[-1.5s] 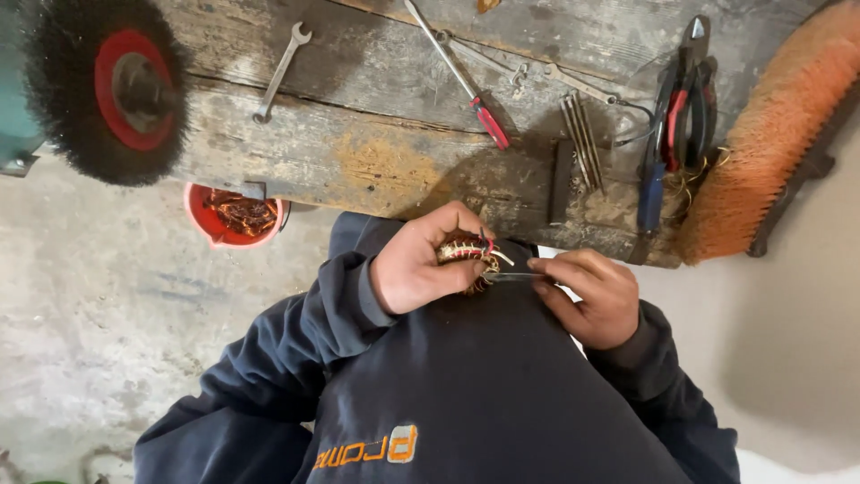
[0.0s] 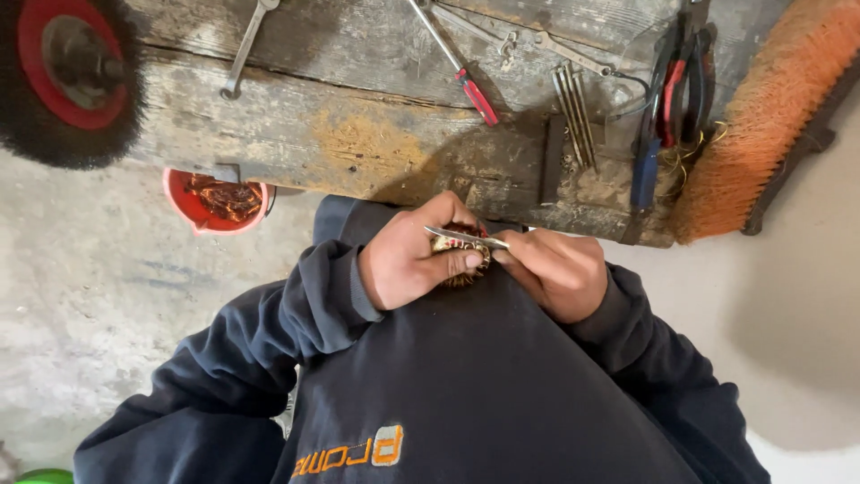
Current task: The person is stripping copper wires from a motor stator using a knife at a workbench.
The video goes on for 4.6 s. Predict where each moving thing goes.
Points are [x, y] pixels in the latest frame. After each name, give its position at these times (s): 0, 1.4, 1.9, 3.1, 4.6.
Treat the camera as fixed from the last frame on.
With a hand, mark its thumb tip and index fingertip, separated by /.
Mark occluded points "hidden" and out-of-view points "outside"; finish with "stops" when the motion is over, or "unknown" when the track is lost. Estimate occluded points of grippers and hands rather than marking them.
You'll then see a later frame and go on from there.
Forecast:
knife with steel blade: [481, 241] [482, 250] [492, 250] [511, 243] [505, 255]
left hand: [481, 260]/[471, 238] [473, 263]/[461, 241] [475, 266]/[473, 239] [451, 282]/[492, 220] [451, 274]/[498, 241]
right hand: [501, 255]/[505, 238] [504, 272]/[510, 255] [520, 272]/[522, 253] [532, 262]/[533, 235] [523, 264]/[521, 247]

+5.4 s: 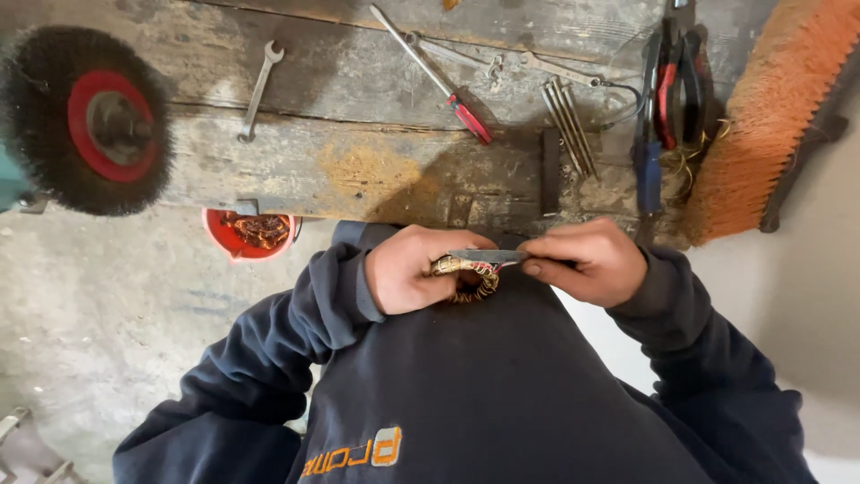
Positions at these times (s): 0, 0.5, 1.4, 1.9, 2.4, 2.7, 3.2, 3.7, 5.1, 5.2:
copper stator winding ring with white lacing: [466, 276] [464, 255] [465, 265] [461, 268] [459, 270] [460, 270] [464, 264] [469, 268] [467, 281] [466, 283]
knife with steel blade: [500, 255] [525, 263] [520, 263] [510, 274] [505, 269] [508, 269] [510, 273] [495, 265] stops
left hand: [448, 279]/[496, 253] [463, 270]/[489, 228] [460, 277]/[486, 236] [455, 280]/[479, 239] [455, 279]/[481, 245] [455, 280]/[481, 244] [452, 274]/[488, 242] [478, 283]/[494, 246] [462, 282]/[492, 264] [460, 283]/[490, 268]
right hand: [530, 270]/[523, 252] [554, 284]/[543, 257] [548, 281]/[539, 257] [532, 296]/[528, 272] [528, 293]/[521, 267] [534, 292]/[526, 266] [543, 288]/[532, 268] [520, 282]/[520, 263] [520, 286]/[525, 272] [514, 284]/[521, 271]

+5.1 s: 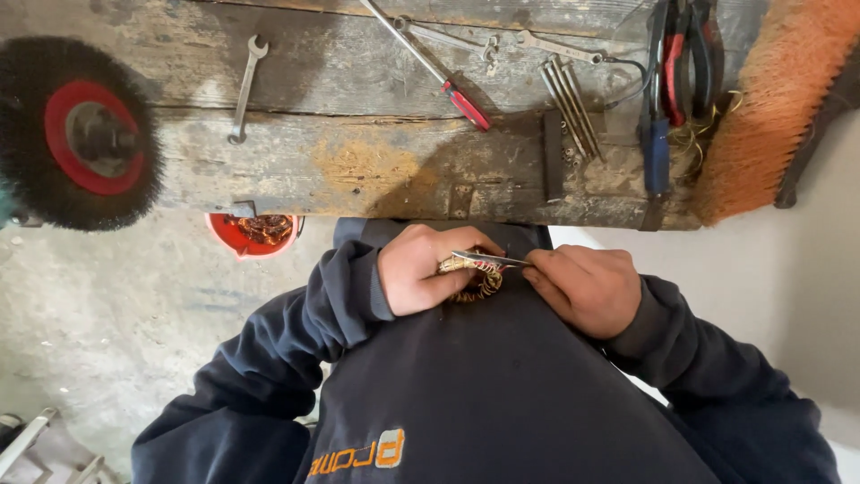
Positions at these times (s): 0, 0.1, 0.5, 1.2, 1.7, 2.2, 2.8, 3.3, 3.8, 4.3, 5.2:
copper stator winding ring with white lacing: [472, 276] [471, 277] [471, 281] [466, 282] [467, 276] [471, 260] [470, 270] [468, 266] [469, 270] [481, 267] [484, 259]
knife with steel blade: [501, 259] [496, 259] [484, 258] [494, 265] [506, 262] [529, 268] [514, 271] [510, 271] [511, 272] [525, 277] [524, 270]
left hand: [466, 276]/[497, 256] [465, 277]/[494, 260] [467, 280]/[491, 264] [457, 278]/[490, 267] [461, 274]/[487, 259] [477, 274]/[497, 216] [475, 294]/[494, 249] [476, 294]/[491, 245] [472, 304]/[494, 256] [483, 298]/[506, 247] [487, 290]/[506, 244]
right hand: [528, 277]/[532, 262] [521, 276]/[528, 262] [511, 275]/[504, 241] [522, 291]/[512, 260] [535, 287]/[526, 256] [564, 297]/[544, 256] [551, 300]/[531, 261] [543, 299]/[526, 261] [551, 292]/[530, 267] [558, 304]/[546, 270] [550, 292]/[541, 261]

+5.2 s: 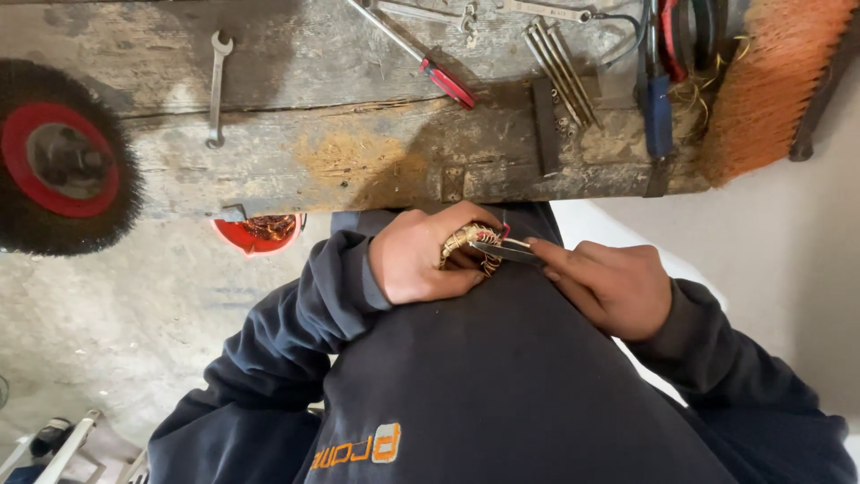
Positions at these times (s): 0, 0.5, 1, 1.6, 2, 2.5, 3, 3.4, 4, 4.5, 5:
copper stator winding ring with white lacing: [472, 249] [474, 250] [483, 278] [492, 276] [506, 278] [507, 279] [509, 288] [500, 286] [484, 248] [460, 256] [449, 288]
knife with steel blade: [517, 255] [527, 260] [554, 292] [559, 290] [578, 296] [577, 289] [574, 298] [546, 289] [526, 265] [532, 254] [536, 282]
left hand: [477, 281]/[494, 231] [479, 270]/[488, 224] [496, 293]/[501, 249] [491, 282]/[496, 249] [497, 281]/[485, 268] [497, 289]/[489, 271] [488, 284]/[486, 275] [484, 288]/[486, 272] [485, 277]/[513, 226] [466, 284]/[492, 229] [466, 306]/[488, 264]
right hand: [546, 277]/[533, 245] [562, 280]/[544, 244] [596, 276]/[577, 265] [602, 306]/[567, 266] [650, 329]/[594, 273] [649, 318]/[587, 264] [626, 321]/[578, 276] [609, 288]/[567, 269] [595, 257]/[545, 246] [592, 275]/[555, 241] [608, 290]/[545, 266]

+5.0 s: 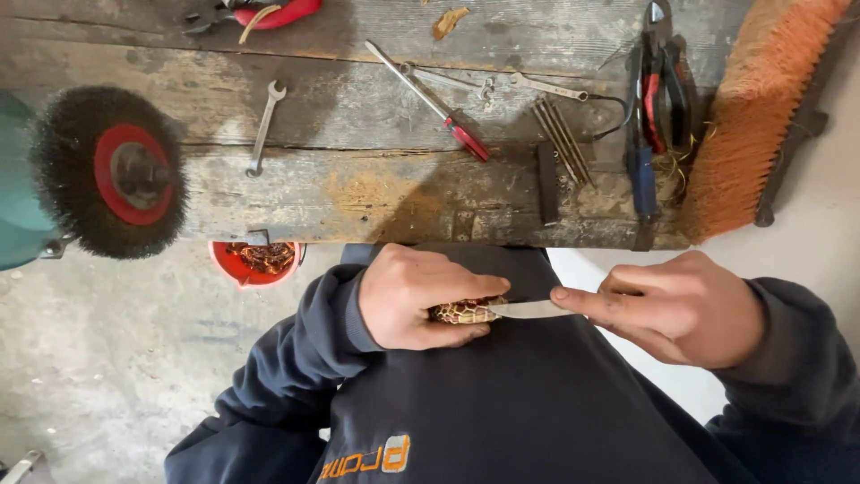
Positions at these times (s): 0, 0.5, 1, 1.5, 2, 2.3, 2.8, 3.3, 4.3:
copper stator winding ring with white lacing: [466, 309] [474, 307] [471, 305] [472, 309] [472, 306] [473, 307] [472, 308] [469, 298] [484, 303]
left hand: [480, 327]/[503, 287] [488, 331]/[506, 289] [490, 326]/[505, 286] [490, 329]/[506, 290] [488, 329]/[505, 289] [490, 329]/[507, 289] [487, 329]/[506, 292] [471, 312]/[499, 282] [498, 319]/[513, 287]
right hand: [602, 319]/[549, 293] [606, 326]/[559, 300] [608, 317]/[559, 291] [600, 315]/[563, 291] [601, 313]/[562, 291] [600, 314]/[561, 291] [600, 307]/[555, 292] [588, 309]/[564, 292] [632, 303]/[558, 284]

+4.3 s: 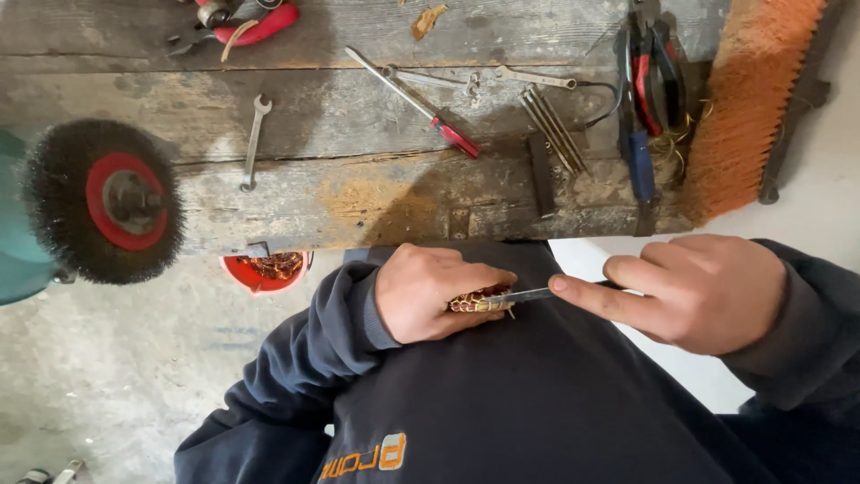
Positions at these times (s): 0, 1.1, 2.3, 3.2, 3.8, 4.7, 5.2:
copper stator winding ring with white lacing: [480, 300] [478, 284] [467, 282] stops
knife with steel blade: [532, 294] [512, 272] [535, 245] [516, 288] [503, 303] [513, 296] [507, 296]
left hand: [494, 315]/[508, 283] [490, 306]/[500, 277] [469, 297]/[487, 245] [474, 291]/[478, 256] [468, 305]/[482, 269] [472, 299]/[486, 259] [473, 301]/[487, 268]
right hand: [630, 295]/[553, 278] [559, 271]/[524, 257] [557, 261]/[551, 238] [552, 305]/[510, 265] [542, 319]/[506, 287] [538, 314]/[518, 279] [542, 309]/[512, 278]

